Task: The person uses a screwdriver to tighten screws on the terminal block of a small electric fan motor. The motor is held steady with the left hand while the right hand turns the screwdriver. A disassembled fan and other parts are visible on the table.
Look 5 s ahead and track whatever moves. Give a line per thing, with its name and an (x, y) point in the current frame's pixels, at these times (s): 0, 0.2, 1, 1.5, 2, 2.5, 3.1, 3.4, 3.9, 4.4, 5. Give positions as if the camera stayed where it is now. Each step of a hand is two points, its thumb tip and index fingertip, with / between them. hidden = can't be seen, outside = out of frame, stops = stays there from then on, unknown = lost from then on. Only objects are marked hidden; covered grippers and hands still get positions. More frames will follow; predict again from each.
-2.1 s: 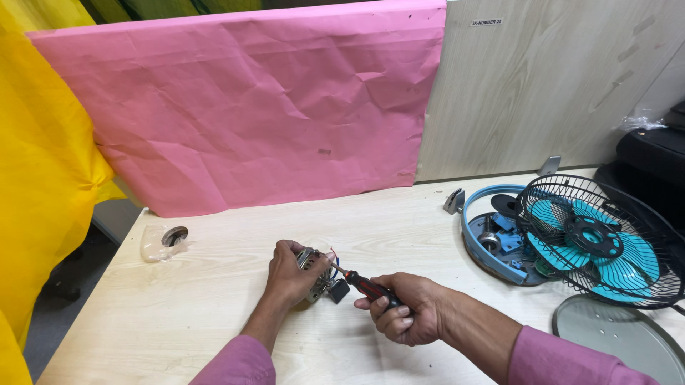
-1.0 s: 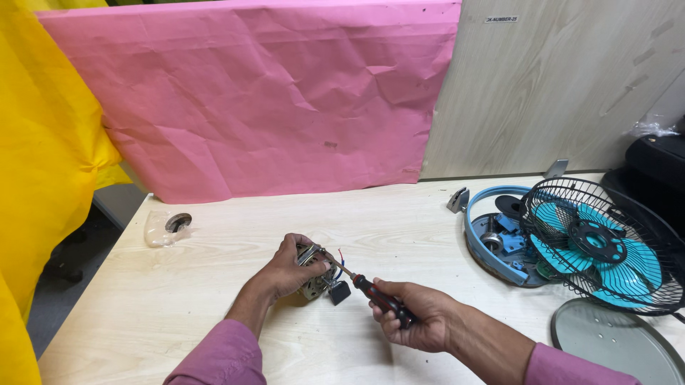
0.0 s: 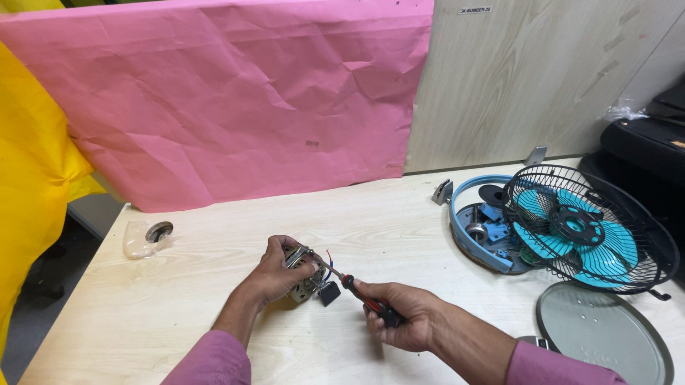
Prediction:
right hand: (363, 283)/(362, 301) (377, 279)/(358, 311) (379, 280)/(378, 289) (376, 276)/(375, 290) (378, 272)/(375, 297) (393, 276)/(386, 307) (380, 282)/(360, 305) (389, 276)/(381, 303) (372, 276)/(351, 307) (369, 282)/(360, 300) (371, 282)/(368, 299)

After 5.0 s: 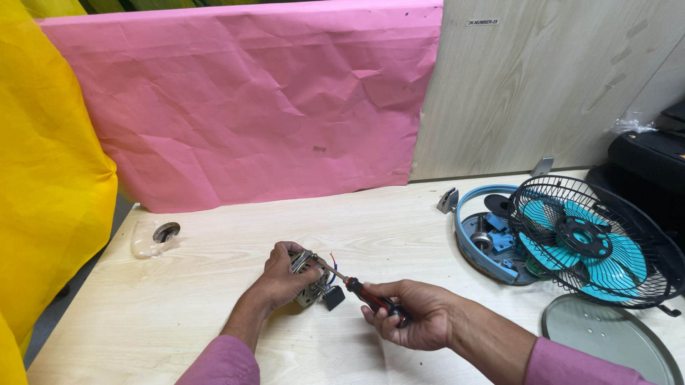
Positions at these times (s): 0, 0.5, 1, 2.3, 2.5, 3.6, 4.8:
right hand: (376, 285)/(372, 302) (382, 275)/(373, 309) (375, 283)/(360, 309) (367, 283)/(369, 303) (367, 288)/(363, 308) (382, 283)/(371, 313) (371, 290)/(371, 300)

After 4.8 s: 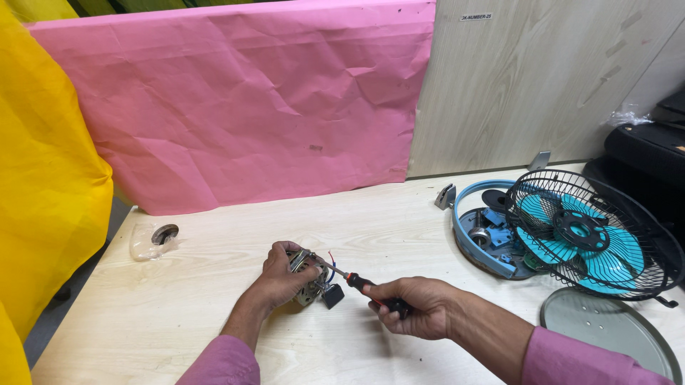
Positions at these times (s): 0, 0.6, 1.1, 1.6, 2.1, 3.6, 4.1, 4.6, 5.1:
right hand: (371, 286)/(371, 297) (382, 278)/(383, 293) (390, 280)/(384, 293) (389, 284)/(381, 296) (378, 287)/(379, 291) (388, 287)/(374, 307) (384, 287)/(368, 313) (376, 279)/(365, 302) (377, 281)/(370, 301)

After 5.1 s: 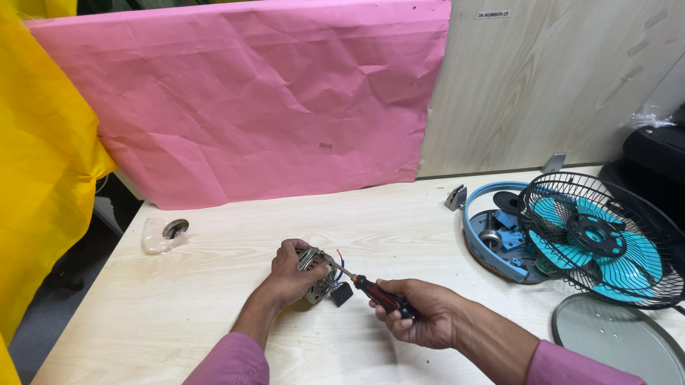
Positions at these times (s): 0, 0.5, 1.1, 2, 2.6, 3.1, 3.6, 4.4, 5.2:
right hand: (385, 282)/(377, 302) (383, 285)/(381, 301) (400, 268)/(394, 301) (393, 266)/(386, 299) (379, 279)/(385, 299) (383, 281)/(384, 295) (386, 271)/(384, 296) (378, 281)/(374, 298) (383, 280)/(385, 297)

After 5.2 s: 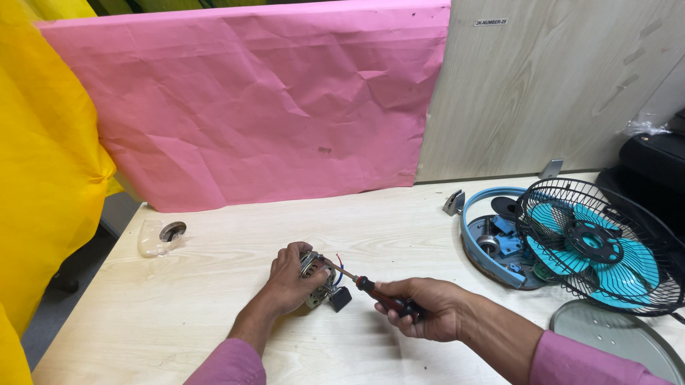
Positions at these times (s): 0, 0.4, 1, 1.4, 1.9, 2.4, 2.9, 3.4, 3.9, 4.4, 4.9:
right hand: (382, 284)/(384, 301) (390, 280)/(385, 298) (396, 289)/(398, 288) (393, 287)/(386, 301) (374, 291)/(374, 306) (386, 277)/(375, 308) (388, 289)/(376, 320) (387, 291)/(376, 322) (384, 290)/(377, 322) (385, 288)/(374, 310) (387, 275)/(376, 298)

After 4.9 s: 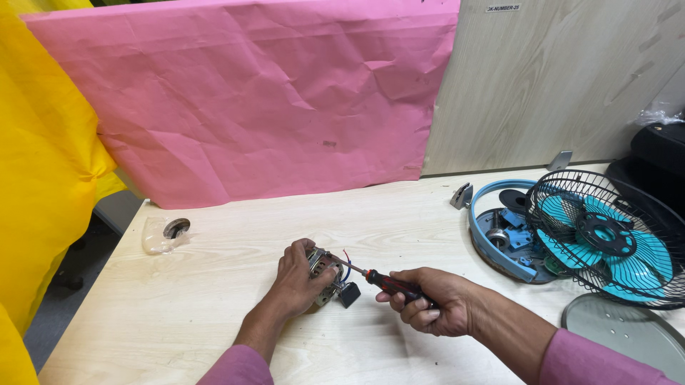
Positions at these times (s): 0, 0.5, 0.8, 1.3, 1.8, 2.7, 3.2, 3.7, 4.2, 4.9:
red and black screwdriver: (383, 281) (381, 284) (380, 285) (380, 285) (378, 288) (384, 280) (383, 280) (384, 282) (391, 292) (368, 223)
left hand: (337, 269)/(312, 248) (335, 270)/(313, 248) (334, 271)/(313, 249) (335, 270)/(313, 248) (336, 271)/(314, 248) (337, 270)/(315, 247) (336, 271)/(315, 247) (337, 271)/(316, 247) (338, 270)/(317, 248) (317, 248)/(326, 251)
right hand: (395, 273)/(383, 297) (382, 269)/(384, 301) (384, 266)/(378, 311) (382, 271)/(382, 303) (376, 275)/(378, 300) (393, 269)/(398, 294) (395, 270)/(389, 287) (395, 277)/(389, 288) (391, 304)/(400, 304) (350, 250)/(355, 256)

